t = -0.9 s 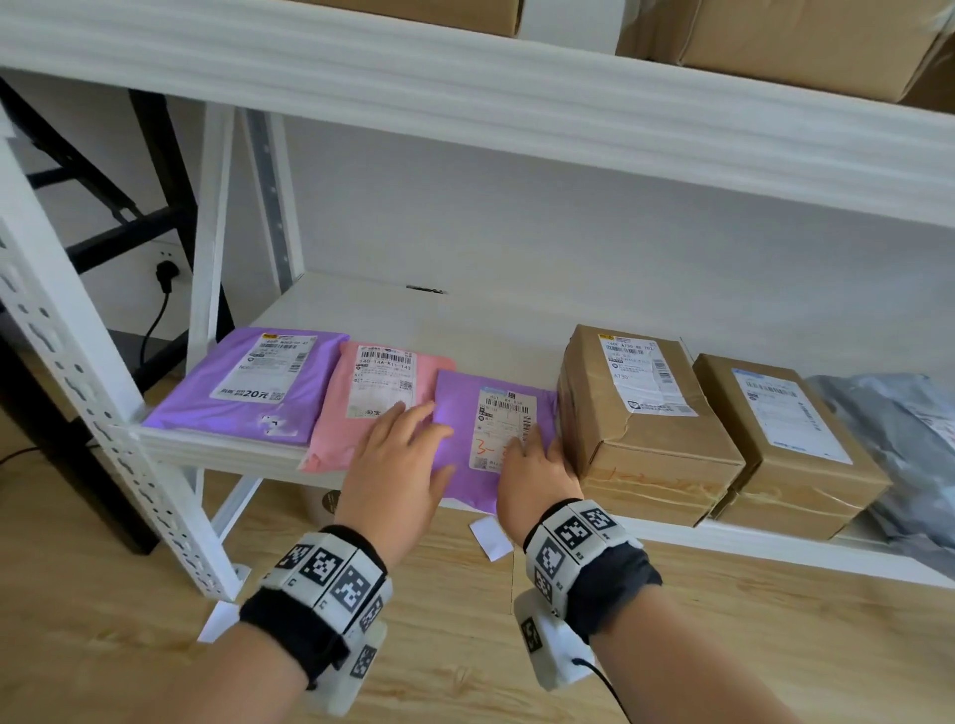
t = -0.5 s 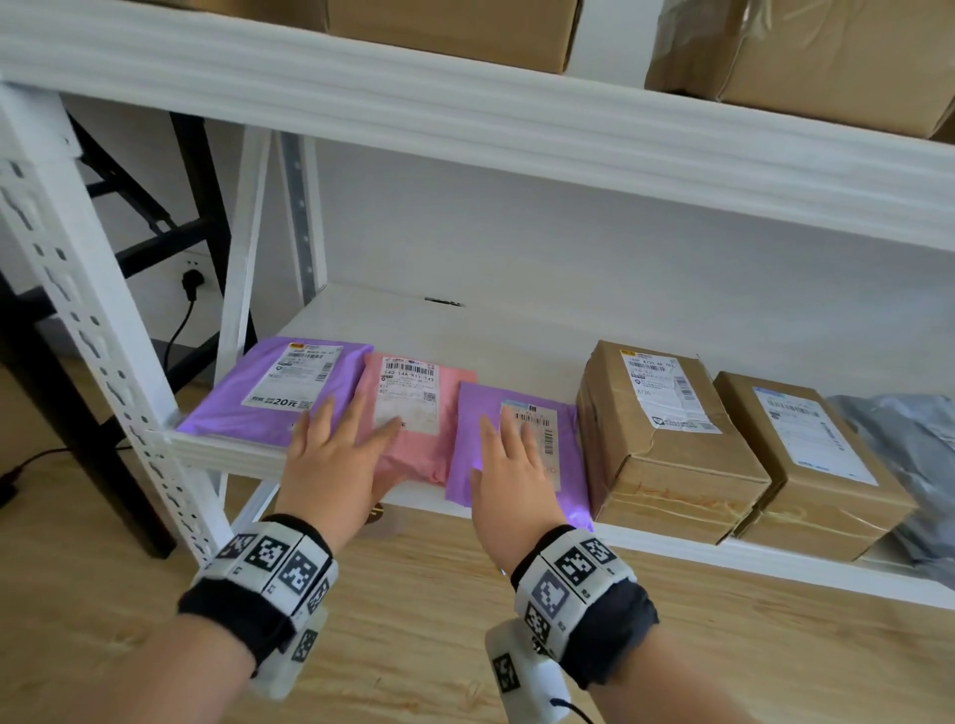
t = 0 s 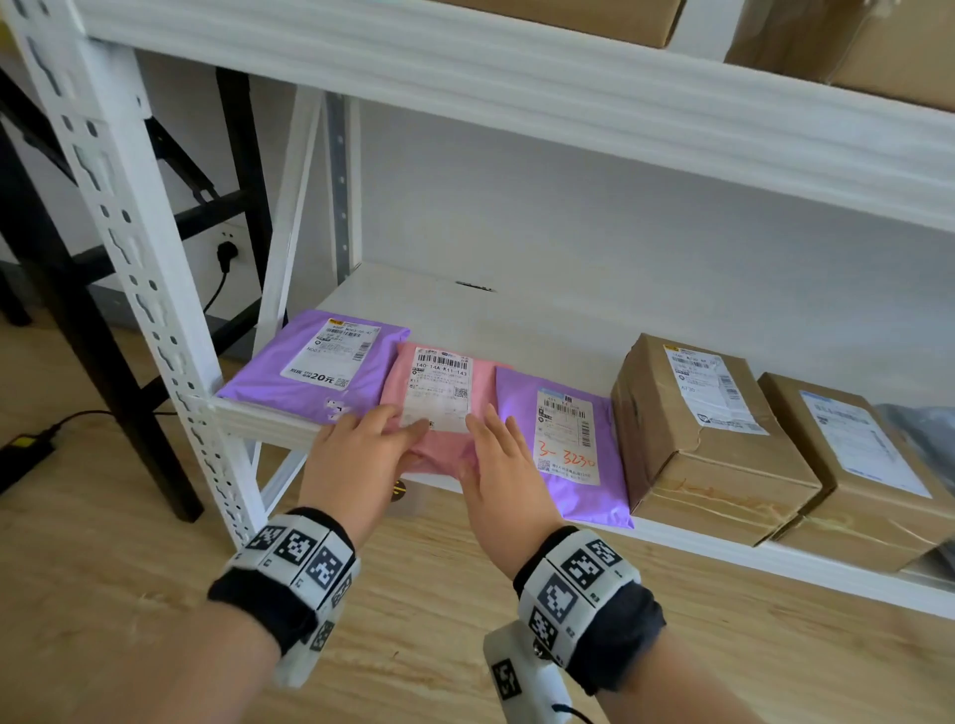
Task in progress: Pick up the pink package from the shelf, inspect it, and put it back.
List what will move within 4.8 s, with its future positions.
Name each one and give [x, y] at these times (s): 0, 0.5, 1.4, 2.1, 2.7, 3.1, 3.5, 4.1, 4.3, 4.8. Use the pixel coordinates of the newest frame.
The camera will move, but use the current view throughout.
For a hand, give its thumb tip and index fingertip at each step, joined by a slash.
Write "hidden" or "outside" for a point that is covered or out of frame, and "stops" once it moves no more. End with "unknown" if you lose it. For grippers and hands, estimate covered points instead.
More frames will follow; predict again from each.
pink mailer package: [440, 408] [435, 396] [400, 366] [456, 334] [500, 337] [527, 307] [465, 317] [428, 348] [414, 356] [417, 378]
left hand: [397, 494]/[416, 449] [401, 424]/[411, 405] [332, 377]/[334, 353] [393, 382]/[394, 340] [405, 382]/[407, 335] [411, 360]/[410, 306] [391, 359]/[388, 312] [401, 372]/[395, 342] [388, 375]/[387, 353] [397, 396]/[415, 394]
right hand: [467, 453]/[468, 404] [472, 439]/[479, 403] [437, 434]/[453, 395] [479, 423]/[485, 394] [497, 430]/[499, 393] [507, 403]/[504, 366] [474, 405]/[488, 363] [482, 417]/[472, 373] [473, 416]/[459, 377] [477, 436]/[459, 406]

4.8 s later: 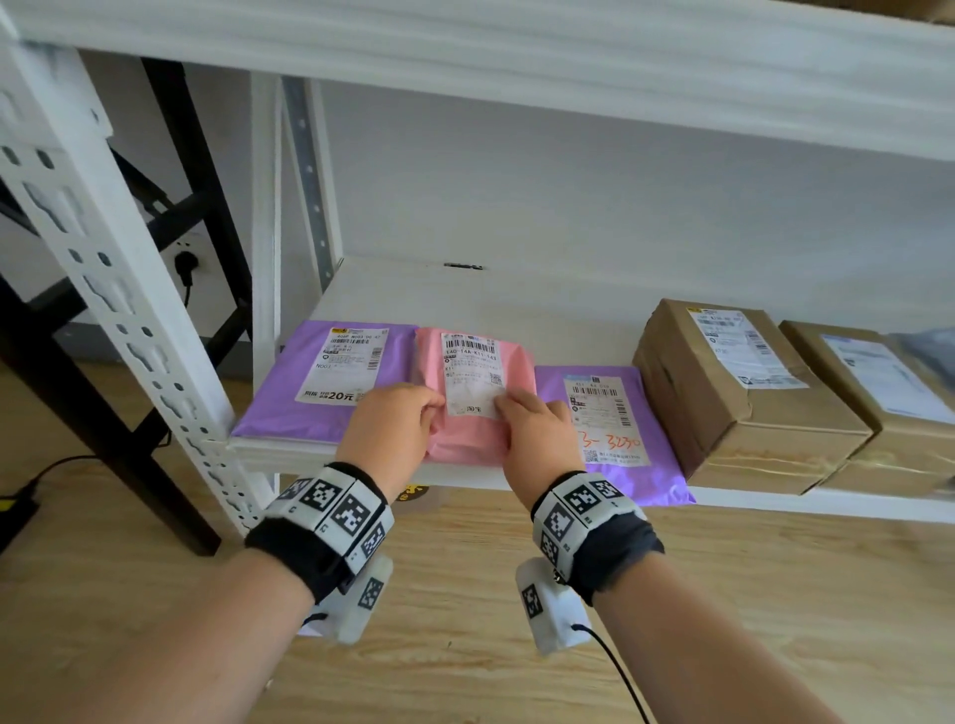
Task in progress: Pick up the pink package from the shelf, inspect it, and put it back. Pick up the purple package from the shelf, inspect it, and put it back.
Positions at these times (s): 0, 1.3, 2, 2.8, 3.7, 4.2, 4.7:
pink mailer package: [473, 394] [429, 396] stops
purple mailer package: [331, 379] [316, 377] [309, 376] [295, 347] [276, 303] [278, 300] [275, 319]
left hand: [431, 406]/[447, 399] [326, 386]/[291, 332] [330, 408]/[300, 381] [323, 395]/[288, 350] [255, 362]/[237, 309] [258, 354]/[231, 301] [291, 358]/[252, 314]
right hand: [520, 433]/[493, 404] [373, 393]/[389, 346] [357, 414]/[365, 385] [383, 388]/[372, 345] [409, 385]/[408, 315] [416, 384]/[415, 319] [394, 359]/[381, 340]

